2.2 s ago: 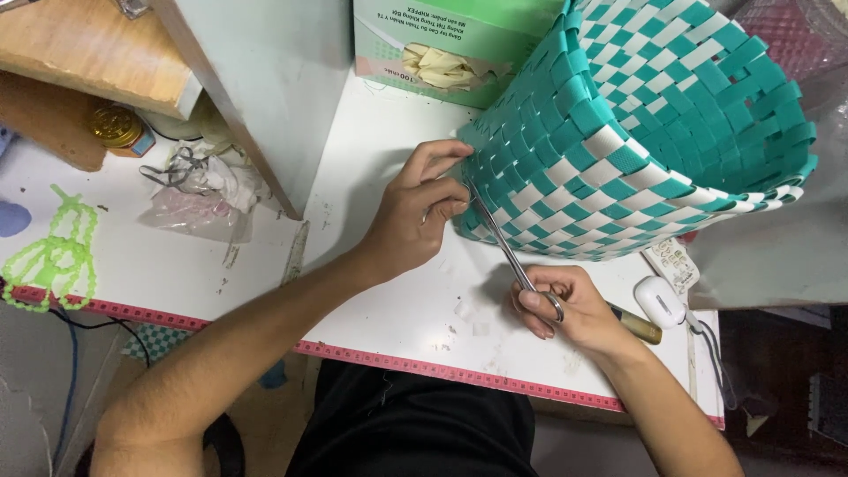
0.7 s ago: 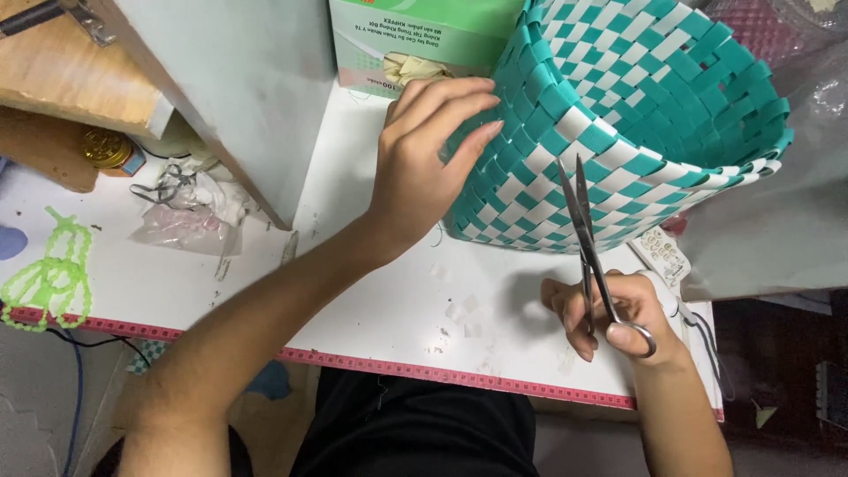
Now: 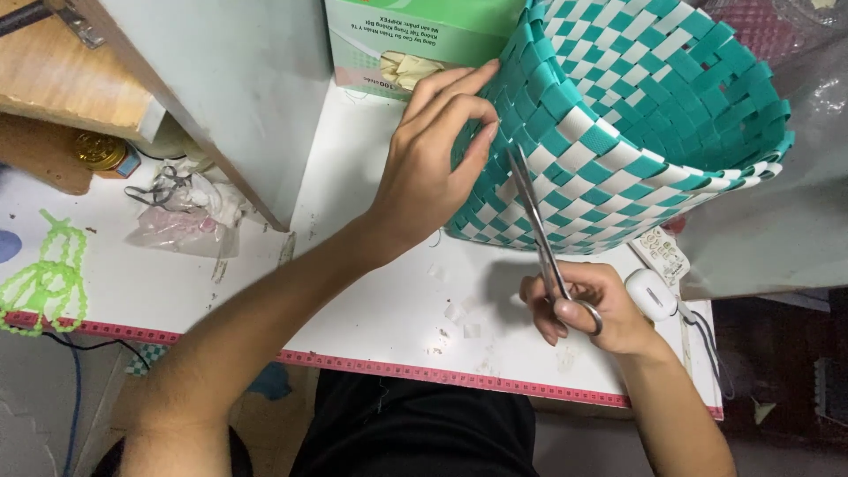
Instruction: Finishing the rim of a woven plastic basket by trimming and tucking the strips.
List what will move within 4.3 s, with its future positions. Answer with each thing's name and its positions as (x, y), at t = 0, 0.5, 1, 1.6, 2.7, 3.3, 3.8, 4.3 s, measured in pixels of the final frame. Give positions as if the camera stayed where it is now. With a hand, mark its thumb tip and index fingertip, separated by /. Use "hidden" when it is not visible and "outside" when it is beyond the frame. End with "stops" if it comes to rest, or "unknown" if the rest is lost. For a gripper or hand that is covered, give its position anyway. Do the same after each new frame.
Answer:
metal scissors: (545, 246) (539, 241) (540, 241) (539, 241) (527, 227) (521, 223) (519, 221) (489, 253)
right hand: (558, 307)/(533, 301) (551, 300)/(526, 301) (553, 301)/(527, 301) (551, 300)/(529, 301) (524, 282)/(510, 287) (513, 272)/(506, 283) (514, 276)/(514, 284) (500, 317)/(495, 303)

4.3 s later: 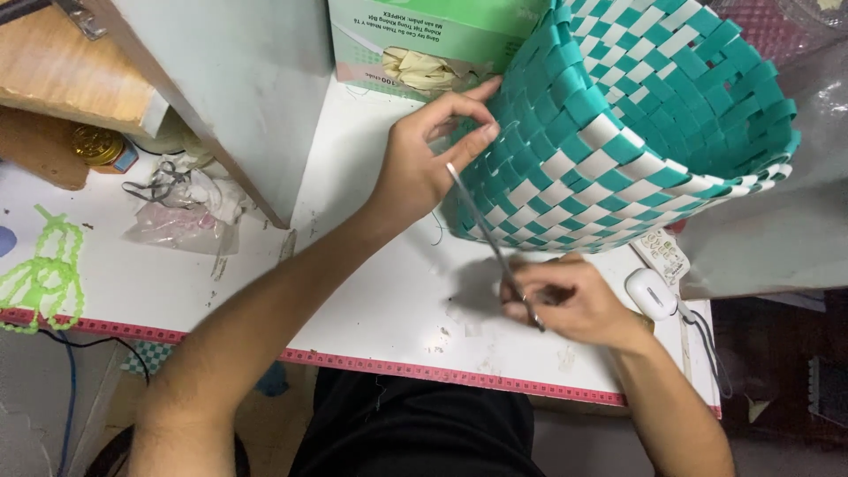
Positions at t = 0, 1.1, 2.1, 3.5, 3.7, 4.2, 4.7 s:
metal scissors: (496, 249) (526, 224) (520, 225) (517, 213) (518, 200) (504, 208) (507, 202)
left hand: (491, 128)/(486, 128) (490, 128)/(492, 136) (495, 95)/(499, 97) (503, 83)/(508, 87) (503, 81)/(505, 85) stops
right hand: (506, 313)/(501, 299) (526, 280)/(516, 283) (521, 283)/(503, 283) (509, 270)/(487, 275) (507, 252)/(489, 261) (493, 257)/(476, 269) (493, 252)/(479, 264)

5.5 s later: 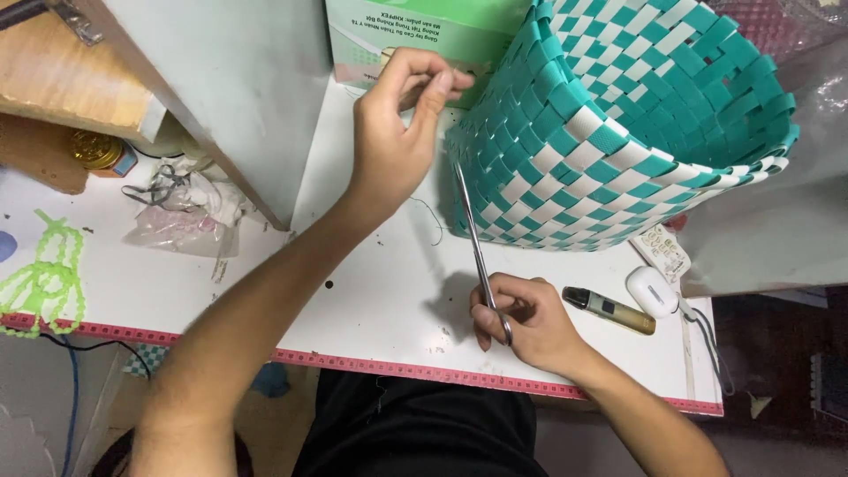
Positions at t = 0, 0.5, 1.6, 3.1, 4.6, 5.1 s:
teal and white woven basket: (619, 122) (619, 122) (657, 129) (665, 143) (651, 144) (645, 144)
metal scissors: (480, 258) (493, 251) (610, 298) (755, 301) (645, 308) (653, 319)
left hand: (443, 76)/(450, 82) (453, 100)/(455, 105) (613, 151)/(596, 179) (428, 82)/(438, 102) (629, 193)/(620, 218) (649, 207)/(630, 226)
right hand: (473, 308)/(478, 320) (488, 310)/(484, 315) (615, 363)/(578, 351) (760, 386)/(737, 390) (690, 374)/(633, 372) (691, 385)/(635, 375)

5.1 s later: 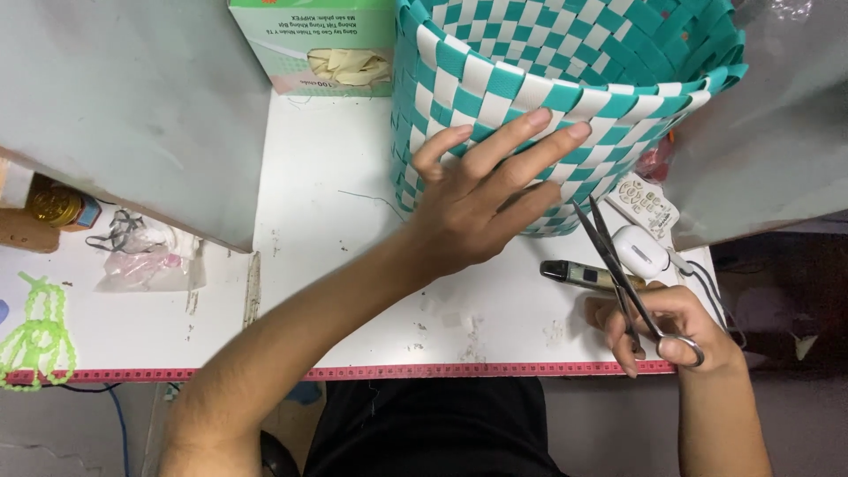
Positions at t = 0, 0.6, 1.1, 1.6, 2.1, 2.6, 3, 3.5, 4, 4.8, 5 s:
metal scissors: (623, 282) (604, 273) (594, 279) (636, 279) (719, 307) (650, 318) (616, 297) (575, 296) (574, 294) (636, 307) (631, 313)
left hand: (564, 169)/(553, 192) (549, 175)/(548, 190) (539, 180)/(542, 202) (537, 181)/(540, 206) (494, 229)/(519, 220) (529, 237)/(574, 215) (494, 214)/(539, 210) (509, 240)/(543, 216) (465, 222)/(504, 211) (573, 225)/(622, 198) (577, 219)/(612, 187)
right hand: (662, 348)/(615, 343) (645, 339)/(609, 342) (634, 342)/(593, 338) (646, 351)/(621, 347) (691, 375)/(663, 369) (669, 381)/(634, 360) (635, 348)/(647, 357) (594, 347)/(645, 332) (593, 343)/(644, 328) (661, 369)/(707, 362) (657, 373)/(708, 362)

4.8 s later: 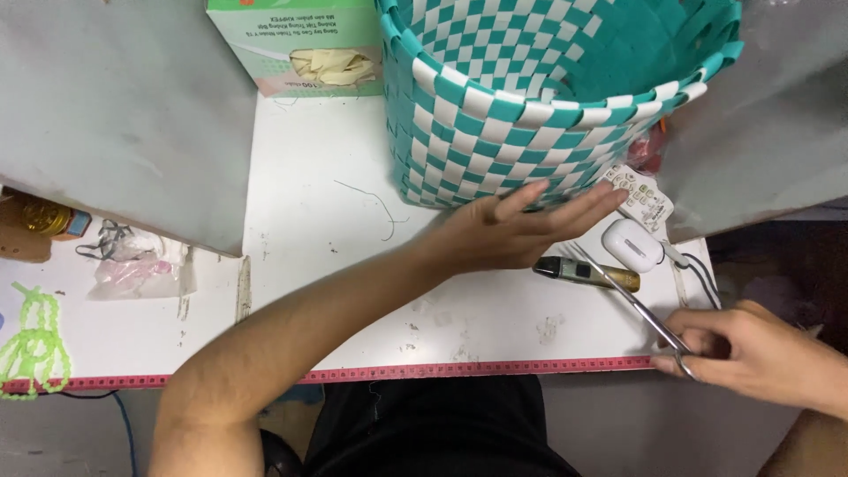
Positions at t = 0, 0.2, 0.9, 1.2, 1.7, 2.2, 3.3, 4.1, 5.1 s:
teal and white woven basket: (546, 93) (549, 94) (473, 103) (455, 111) (440, 118) (447, 117) stops
metal scissors: (633, 305) (628, 311) (584, 307) (520, 311) (448, 303) (523, 320) (488, 306) (486, 308) (562, 287)
left hand: (562, 225)/(612, 196) (565, 219)/(600, 186) (448, 222)/(481, 208) (397, 235)/(394, 230) (369, 251)/(361, 252) (400, 263)/(391, 261) (389, 250)/(385, 273) (401, 246)/(395, 269) (387, 280)/(391, 290)
right hand: (659, 367)/(706, 360) (655, 372)/(706, 360) (605, 356)/(655, 333) (551, 361)/(586, 330) (467, 342)/(480, 355) (566, 373)/(549, 368) (521, 351)/(520, 350) (525, 354)/(525, 354) (609, 348)/(563, 341)

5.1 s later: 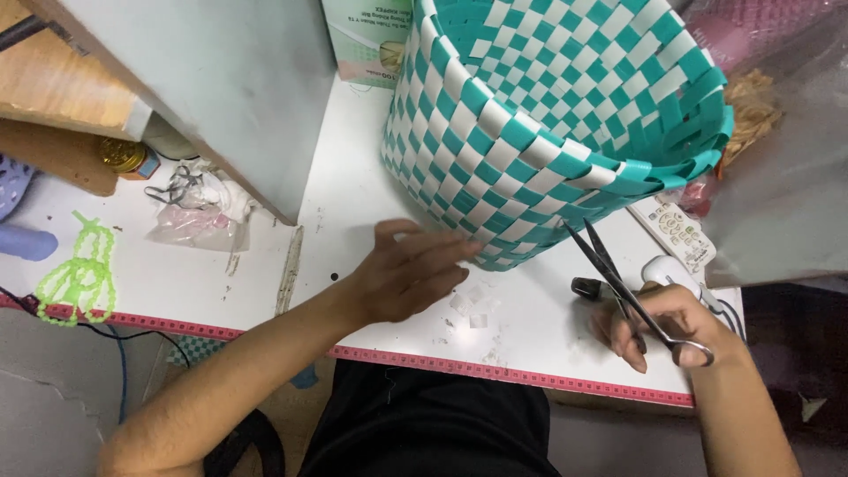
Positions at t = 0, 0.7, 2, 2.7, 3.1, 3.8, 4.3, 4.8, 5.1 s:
teal and white woven basket: (549, 122) (555, 113) (553, 126) (545, 111) (499, 104) (435, 121) stops
metal scissors: (629, 298) (644, 337) (655, 320) (706, 326) (651, 320) (522, 306) (510, 315) stops
left hand: (455, 265)/(460, 275) (519, 252)/(553, 233) (463, 273)/(467, 288) (558, 239)/(559, 233) (491, 247)/(520, 233) (373, 268)/(355, 273) (388, 260)/(391, 272) (401, 259)/(395, 266) (375, 266)/(383, 272)
right hand: (678, 360)/(617, 352) (702, 388)/(640, 376) (721, 379)/(659, 373) (770, 377)/(693, 374) (712, 370)/(654, 370) (555, 350)/(588, 350) (546, 364)/(557, 365) (551, 363)/(540, 361) (544, 361)/(536, 360)

